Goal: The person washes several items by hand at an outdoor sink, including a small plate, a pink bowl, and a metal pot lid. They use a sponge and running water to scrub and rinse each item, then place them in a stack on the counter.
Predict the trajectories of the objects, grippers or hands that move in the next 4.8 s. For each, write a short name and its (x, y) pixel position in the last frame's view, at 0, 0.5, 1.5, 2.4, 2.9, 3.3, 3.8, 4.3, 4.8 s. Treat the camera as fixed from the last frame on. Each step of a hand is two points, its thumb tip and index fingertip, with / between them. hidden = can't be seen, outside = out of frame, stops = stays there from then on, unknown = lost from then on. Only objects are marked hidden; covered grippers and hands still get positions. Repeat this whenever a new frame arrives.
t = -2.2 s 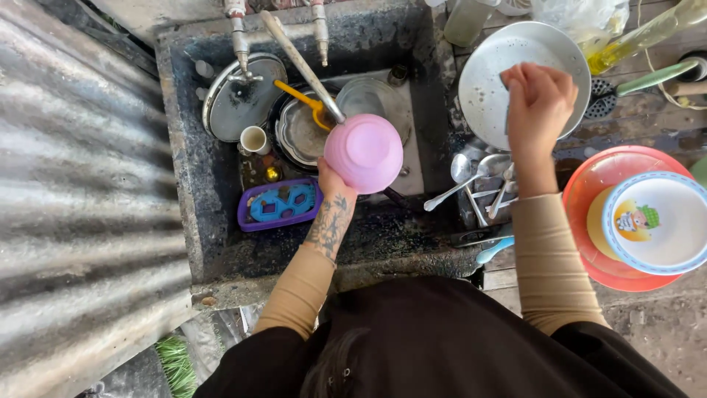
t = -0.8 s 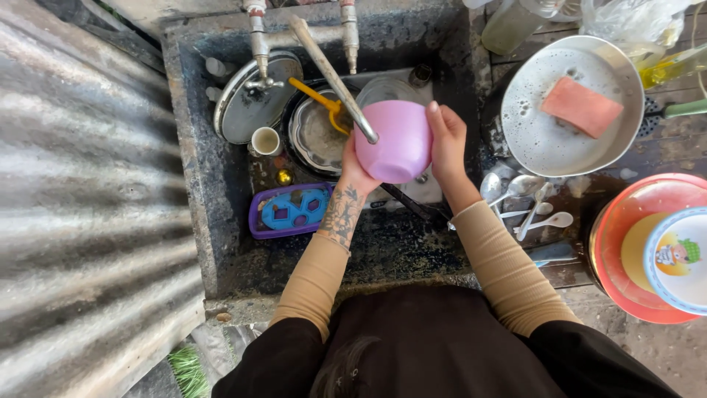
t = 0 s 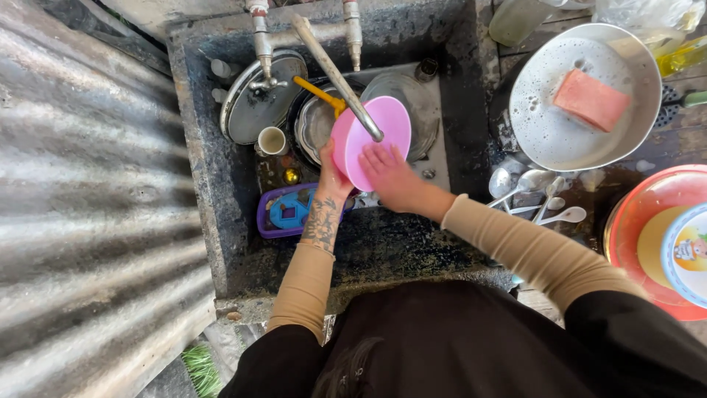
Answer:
pink plastic bowl: (372, 142) (371, 140) (380, 139) (381, 136) (377, 143) (377, 141) (391, 144) (364, 144) (385, 156)
left hand: (326, 131)/(355, 130) (348, 144)/(361, 138) (329, 131)/(358, 129) (329, 131)/(358, 128) (333, 131)/(357, 140) (334, 134)/(357, 139) (312, 168)/(334, 168) (309, 177)/(331, 173) (335, 148)/(356, 142)
right hand: (376, 190)/(358, 157) (373, 160)/(364, 138) (397, 174)/(376, 158) (396, 177)/(378, 164) (368, 184)/(370, 160) (350, 198)/(381, 182) (364, 190)/(374, 169) (397, 215)/(394, 180) (379, 184)/(368, 168)

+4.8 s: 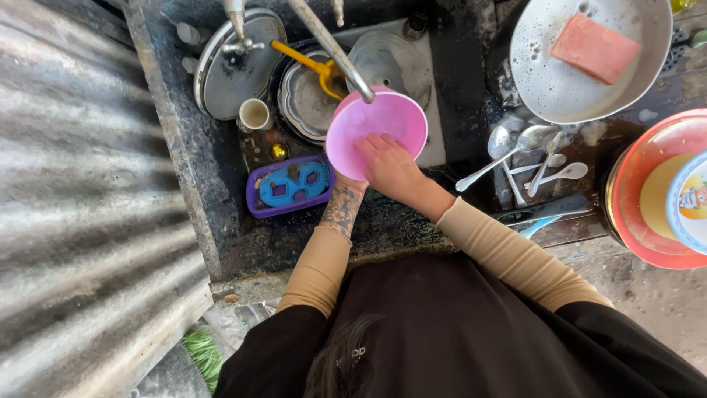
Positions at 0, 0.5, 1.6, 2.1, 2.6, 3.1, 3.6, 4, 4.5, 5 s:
pink plastic bowl: (377, 135) (373, 115) outside outside (698, 200) stops
ridged metal pot lid with black knob: (390, 66) (390, 66) (390, 66) (390, 66) (390, 66) (390, 66) (390, 66) (390, 66) (375, 83) (358, 152)
metal tap handle: (243, 46) (243, 46) (246, 21) (249, 28) (241, 6) (228, 42) stops
left hand: (324, 130)/(345, 122) (343, 131)/(345, 119) (246, 12)/(243, 19) (257, 33)/(243, 25) (246, 18)/(245, 24) (290, 76)/(286, 38) (353, 207)/(339, 174) (348, 207)/(329, 175) (343, 206)/(332, 186) (321, 175)/(334, 173)
right hand: (372, 165)/(360, 148) (363, 174)/(361, 155) outside (706, 245)/outside (702, 259)/outside (542, 246)/(555, 243) (468, 213)/(479, 199) (388, 173)/(388, 144) (357, 120)/(359, 102) (367, 186)/(366, 185)

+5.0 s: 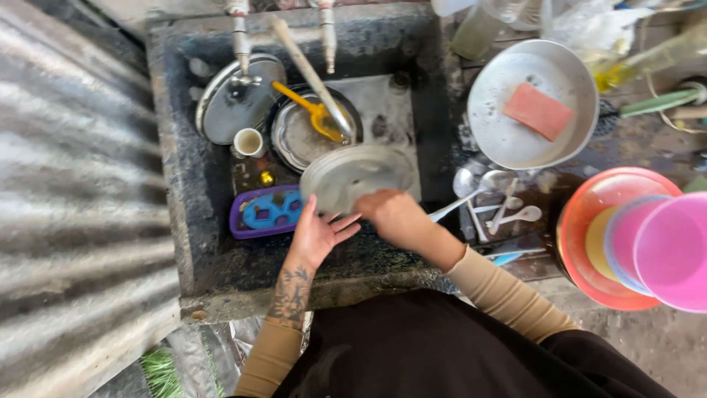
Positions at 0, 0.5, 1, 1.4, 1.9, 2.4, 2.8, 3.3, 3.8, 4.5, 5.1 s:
pink sponge with green scouring side: (538, 111) (529, 101) (339, 193) (333, 168) (344, 170) (326, 200) (334, 174) (370, 152) (365, 187) (327, 213) (370, 198)
ridged metal pot lid with black knob: (357, 178) (300, 192) (348, 194) (368, 186) (371, 186) (369, 189) (370, 189) (355, 182) (350, 181) (353, 178) (336, 173)
left hand: (320, 197)/(331, 196) (278, 240)/(271, 210) (335, 253)/(330, 220) (343, 246)/(332, 211) (348, 243)/(331, 207) (347, 247)/(329, 210) (350, 248)/(330, 210) (342, 246)/(323, 211) (343, 245)/(331, 229) (343, 245)/(328, 213) (330, 240)/(305, 209)
right hand: (362, 209)/(362, 209) (539, 129)/(540, 103) (347, 214)/(349, 202) (326, 175)/(320, 169) (332, 168)/(332, 170) (324, 208)/(327, 213) (323, 186)/(320, 188) (361, 164)/(361, 166) (355, 196)/(353, 196) (324, 215)/(322, 214) (367, 212)/(359, 213)

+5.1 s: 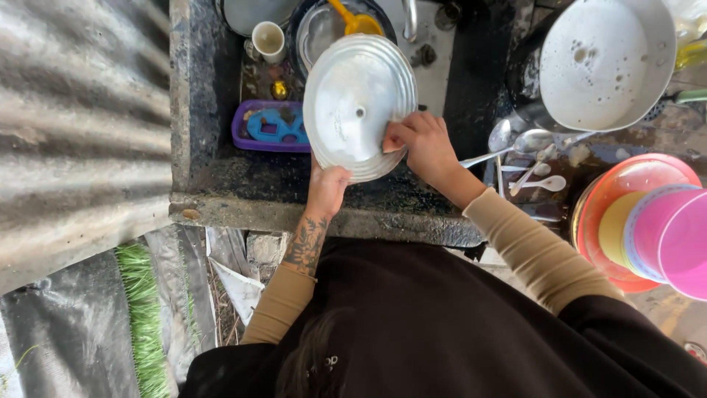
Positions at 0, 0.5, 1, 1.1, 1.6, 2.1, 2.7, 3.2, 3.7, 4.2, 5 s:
pink sponge with green scouring side: (394, 139) (405, 122) (389, 124) (384, 125) (383, 127) (372, 138) (371, 141) (375, 140) (372, 142) (368, 148) (417, 152)
ridged metal pot lid with black knob: (360, 109) (360, 119) (352, 136) (347, 142) (333, 134) (312, 123) (309, 123) (314, 121) (310, 122) (306, 117) (333, 170)
left hand: (348, 172)/(326, 136) (337, 157)/(325, 137) (324, 189)/(316, 135) (314, 188)/(312, 133) (287, 165)/(259, 141) (282, 157)/(248, 143) (264, 157)/(242, 141) (267, 155)/(244, 138) (283, 154)/(236, 136) (292, 155)/(227, 136) (256, 161)/(271, 156)
right hand: (396, 146)/(387, 146) (413, 126)/(409, 119) (393, 118)/(401, 103) (388, 115)/(399, 101) (389, 117)/(407, 104) (377, 128)/(393, 118) (377, 131)/(393, 119) (382, 130)/(399, 119) (377, 131)/(395, 120) (373, 137)/(389, 126) (409, 156)/(417, 142)

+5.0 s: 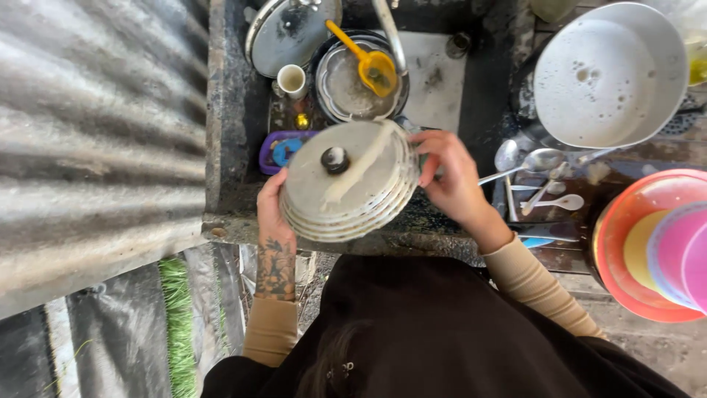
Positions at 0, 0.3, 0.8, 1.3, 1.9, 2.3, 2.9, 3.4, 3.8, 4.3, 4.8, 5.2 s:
pink sponge with green scouring side: (425, 160) (585, 107) (554, 90) (335, 138) (396, 115) (370, 144) (413, 142) (385, 139) (600, 68) stops
ridged metal pot lid with black knob: (348, 179) (329, 150) (361, 147) (377, 150) (362, 131) (354, 114) (360, 118) (388, 139) (391, 131) (405, 122) (412, 118) (418, 120)
left hand: (279, 171)/(292, 166) (287, 172)/(290, 149) (347, 178)/(338, 156) (365, 171)/(355, 149) (360, 166)/(345, 139) (314, 141)/(321, 127) (305, 143)/(317, 131) (334, 139)/(340, 137) (324, 123)/(343, 122) (336, 58)/(320, 39) (310, 2)/(313, 1) (324, 16)/(327, 3)
right hand: (418, 165)/(425, 151) (601, 96)/(624, 62) (546, 79)/(545, 44) (330, 128)/(334, 127) (400, 71)/(390, 89) (363, 146)/(380, 114) (409, 111)/(411, 89) (374, 116)/(382, 121) (582, 44)/(653, 17) (467, 111)/(449, 109) (473, 114)/(458, 116) (488, 109)/(469, 114)

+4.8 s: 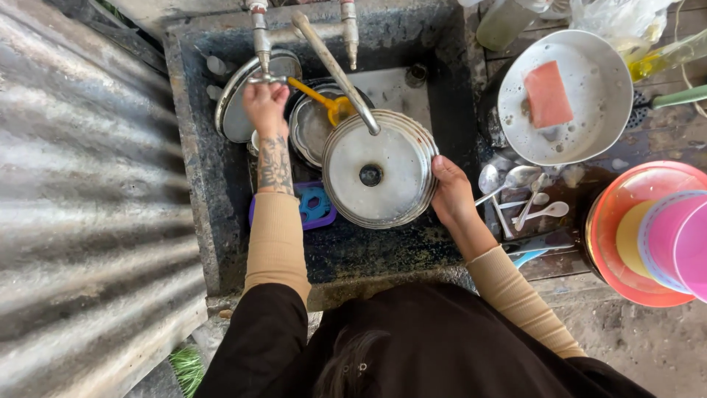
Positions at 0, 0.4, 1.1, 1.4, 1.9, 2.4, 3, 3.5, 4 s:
ridged metal pot lid with black knob: (380, 169) (386, 169) (387, 148) (350, 158) (344, 136) (366, 152) (366, 165) (373, 142) (372, 167)
left hand: (260, 75)/(263, 72) (276, 85)/(277, 73) (329, 123)/(344, 131) (299, 156)/(317, 165) (292, 131)/(306, 133) (305, 134)/(316, 141) (308, 154)/(323, 151) (301, 142)/(331, 135) (319, 163)/(321, 159)
right hand: (437, 157)/(424, 160) (451, 150)/(434, 156) (451, 130)/(448, 125) (364, 123)/(372, 96) (357, 146)/(354, 131) (398, 140)/(413, 119) (385, 198)/(387, 169) (355, 193)/(340, 170) (400, 169)/(403, 154)

